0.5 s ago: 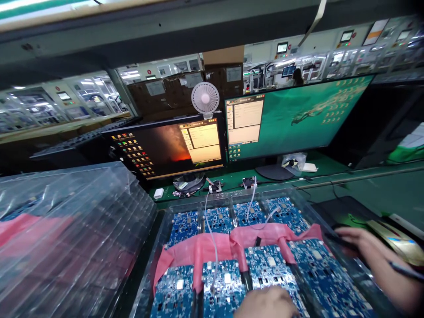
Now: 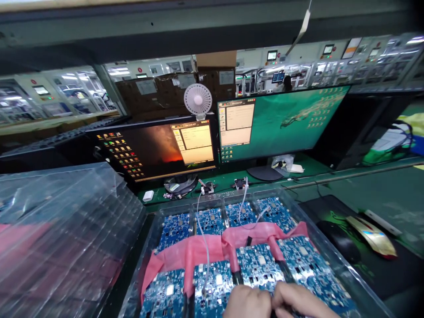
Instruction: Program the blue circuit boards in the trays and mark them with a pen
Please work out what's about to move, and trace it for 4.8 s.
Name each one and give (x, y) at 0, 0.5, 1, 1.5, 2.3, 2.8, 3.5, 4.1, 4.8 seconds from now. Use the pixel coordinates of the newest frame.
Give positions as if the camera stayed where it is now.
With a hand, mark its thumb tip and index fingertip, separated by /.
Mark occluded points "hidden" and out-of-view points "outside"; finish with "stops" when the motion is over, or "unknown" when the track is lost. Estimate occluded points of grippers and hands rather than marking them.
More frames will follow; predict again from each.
black marker pen: (359, 252) (341, 243) (292, 202) (295, 200) (300, 261) (290, 265) (263, 259) stops
black pen cap: hidden (270, 300) (271, 298) (270, 296) (264, 272) (266, 281) hidden hidden hidden
white programming cable: (240, 216) (240, 216) (240, 216) (240, 216) (240, 216) (240, 216) (239, 214) (239, 216) (256, 214)
left hand: (263, 307)/(264, 307) (277, 310)/(267, 304) (275, 306)/(267, 303) (274, 302)/(268, 300) (263, 277)/(266, 271) (264, 289)/(268, 274) (249, 276)/(255, 272) (252, 276)/(255, 273) (254, 273)/(256, 270)
right hand: (275, 310)/(278, 316) (304, 225)/(298, 231) (282, 199)/(279, 203) (284, 195)/(279, 198) (278, 249)/(275, 262) (274, 271)/(257, 256) (271, 212)/(272, 210) (269, 206)/(273, 208) (305, 246)/(313, 256)

